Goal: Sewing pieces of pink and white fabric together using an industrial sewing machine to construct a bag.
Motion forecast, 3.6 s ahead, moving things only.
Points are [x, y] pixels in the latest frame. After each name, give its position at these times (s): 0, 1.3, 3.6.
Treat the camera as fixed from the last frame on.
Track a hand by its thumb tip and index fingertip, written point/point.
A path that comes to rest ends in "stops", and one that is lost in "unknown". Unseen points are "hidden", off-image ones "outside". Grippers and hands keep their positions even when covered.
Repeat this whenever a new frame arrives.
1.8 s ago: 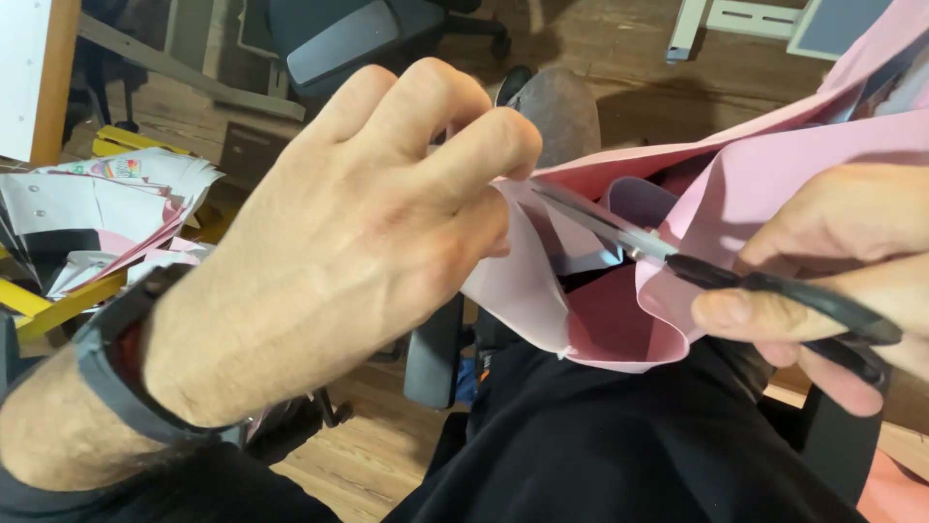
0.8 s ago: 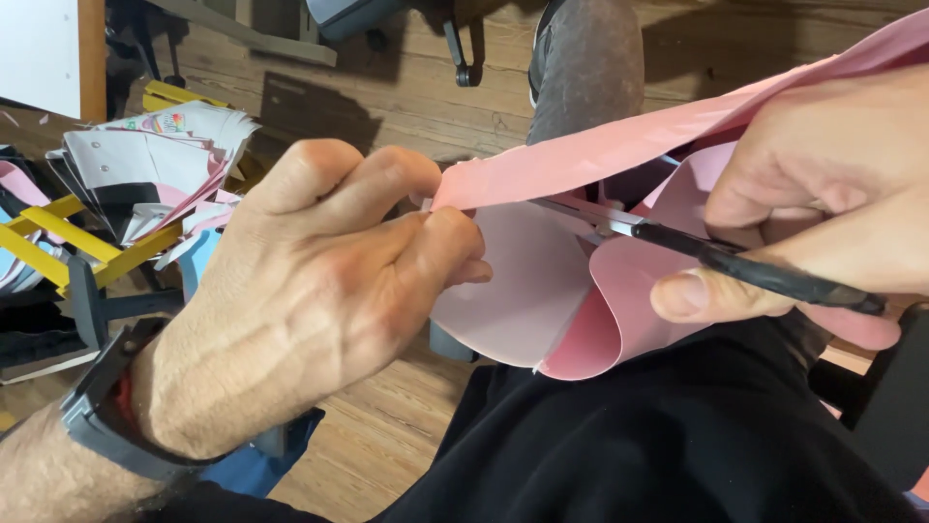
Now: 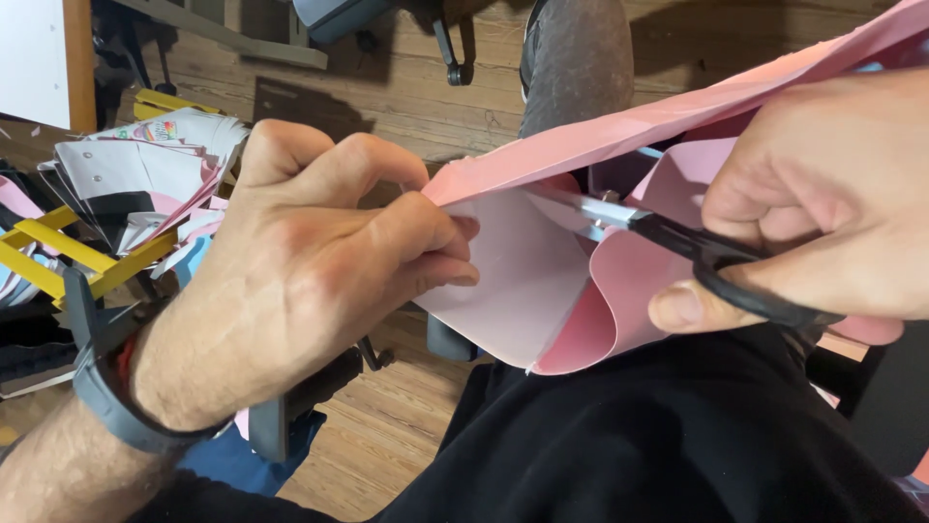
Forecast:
pink and white fabric bag: [639, 218] [637, 222] [716, 113]
black-handled scissors: [653, 228] [653, 223] outside
left hand: [465, 281]/[446, 246] [467, 308]/[452, 273] [402, 464]/[409, 257]
right hand: [687, 321]/[787, 303] [690, 316]/[790, 297] outside

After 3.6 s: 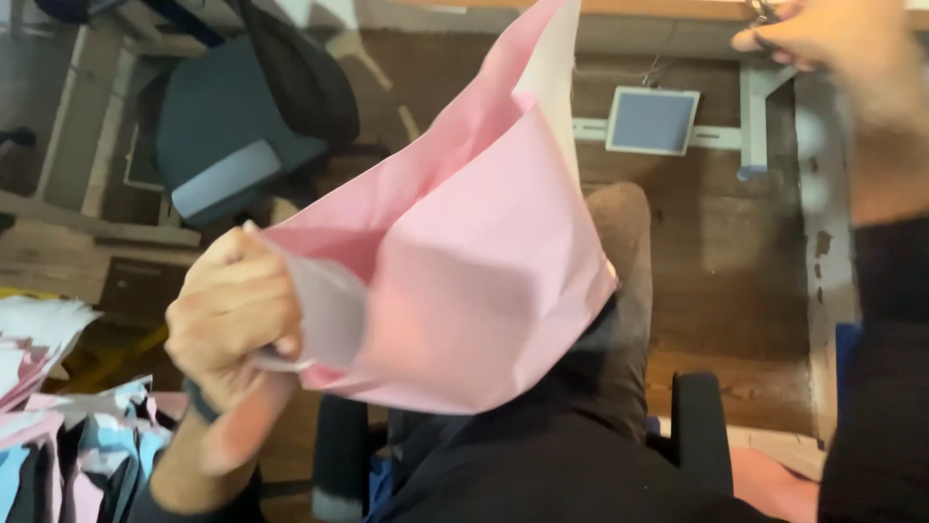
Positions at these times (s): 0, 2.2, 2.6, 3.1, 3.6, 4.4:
pink and white fabric bag: [457, 261] [332, 169] [287, 211] [254, 217] [254, 224] [319, 224]
left hand: [250, 465]/[287, 352] outside/[1, 185] [91, 194]/[104, 196] [227, 250]/[182, 245] [85, 286]/[9, 258] [158, 319]/[128, 347]
right hand: [741, 45]/[773, 50] outside [347, 140]/[255, 146] [282, 67]/[261, 76] outside/[250, 0] [386, 39]/outside

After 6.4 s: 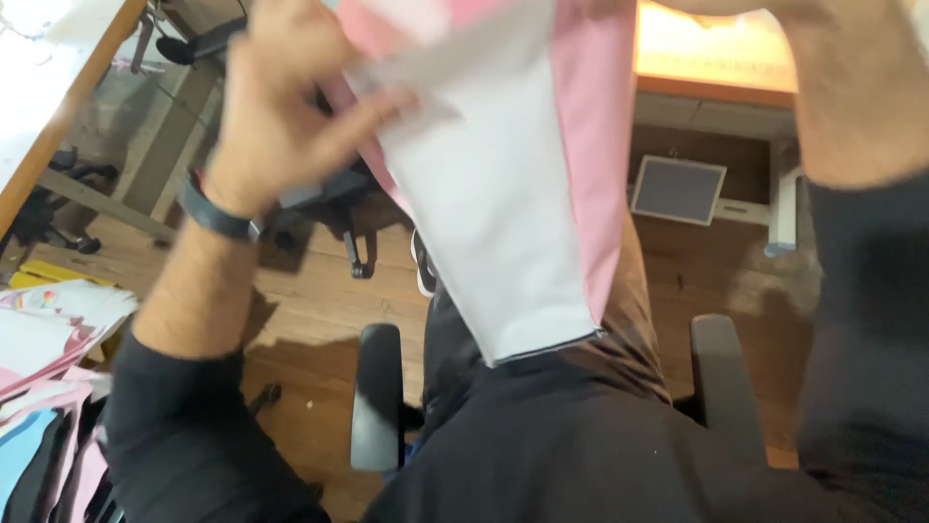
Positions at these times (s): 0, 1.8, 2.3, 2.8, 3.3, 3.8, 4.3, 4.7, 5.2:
pink and white fabric bag: [501, 174] [524, 172] [555, 218] [503, 221] [530, 222] [536, 223] [572, 227] [505, 282] [469, 310]
right hand: [614, 115]/[604, 98] [686, 63]/[728, 75] [426, 197]/[434, 214] [571, 39]/[562, 36] [580, 130]/[563, 108] [587, 195]/[580, 178] [578, 352]/[534, 353] [531, 404]/[506, 398] [518, 400]/[501, 387]

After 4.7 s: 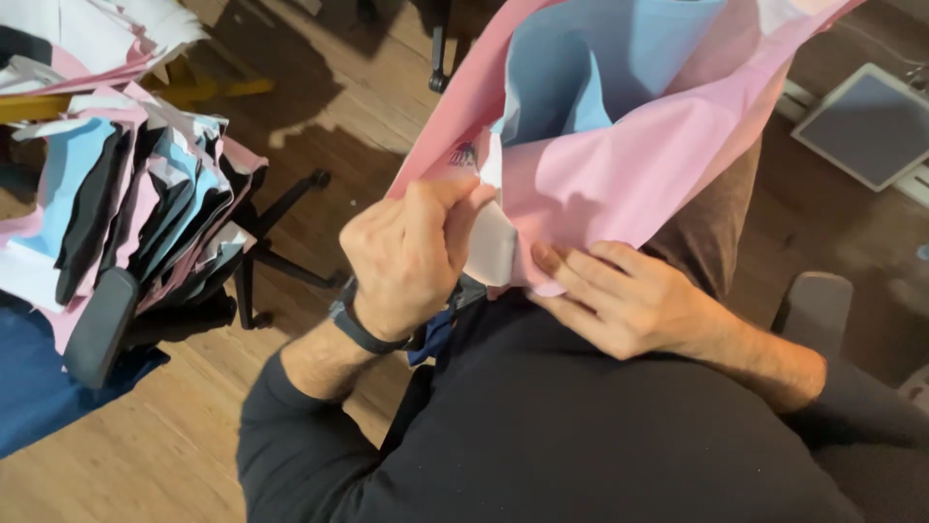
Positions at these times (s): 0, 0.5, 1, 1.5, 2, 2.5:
pink and white fabric bag: [595, 145] [534, 170] [538, 173] [560, 190] [548, 201] [565, 204]
left hand: [490, 190]/[465, 188] [454, 247]/[445, 243] [492, 264]/[471, 254] [470, 307]/[458, 290] [417, 256]/[416, 258] [420, 252]/[427, 262]
right hand: [566, 293]/[541, 278] [549, 285]/[536, 267] [541, 258]/[511, 219] [516, 278]/[538, 248] [547, 286]/[539, 282] [542, 274]/[537, 275]

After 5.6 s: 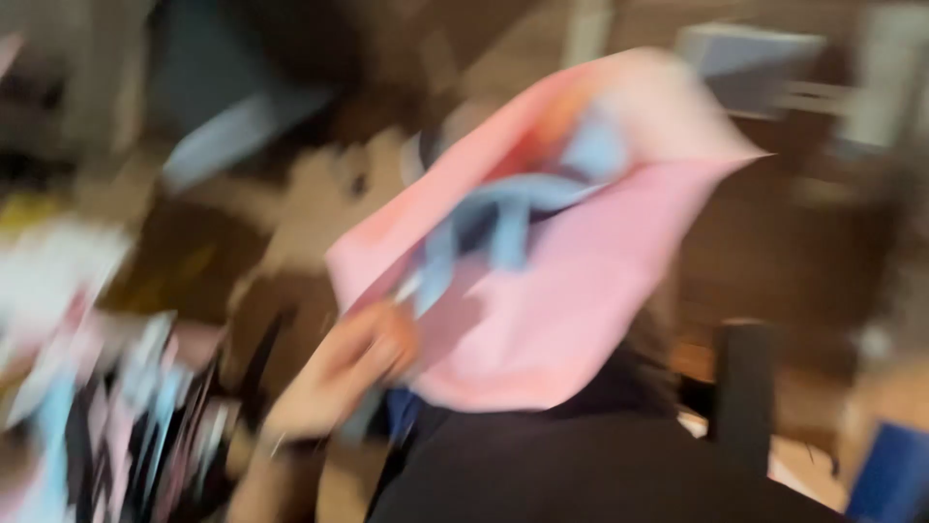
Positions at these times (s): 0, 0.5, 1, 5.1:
pink and white fabric bag: [530, 247] [251, 297] [240, 308] [299, 169]
left hand: [393, 342]/[388, 367] [153, 403]/[202, 398] [165, 434]/[215, 425] [156, 229]/[145, 222]

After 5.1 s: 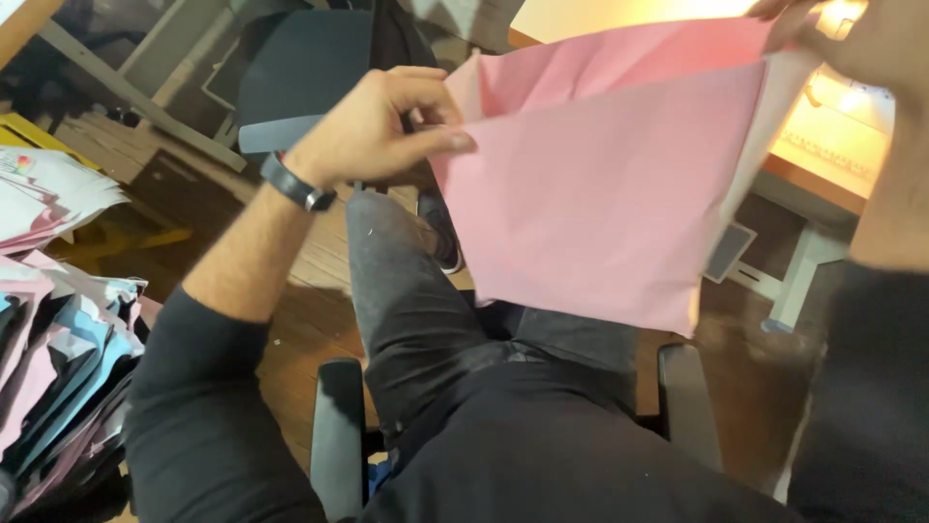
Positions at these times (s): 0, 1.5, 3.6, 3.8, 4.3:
pink and white fabric bag: [602, 182] [572, 220] [605, 206] [629, 201] [578, 208]
left hand: [466, 158]/[451, 147] [613, 175]/[612, 132] [646, 92]/[644, 39] [566, 173]/[559, 137] [577, 117]/[577, 93]
right hand: [776, 33]/[767, 37] [608, 197]/[608, 118] [676, 140]/[663, 91] [703, 167]/[718, 125] [684, 156]/[683, 119]

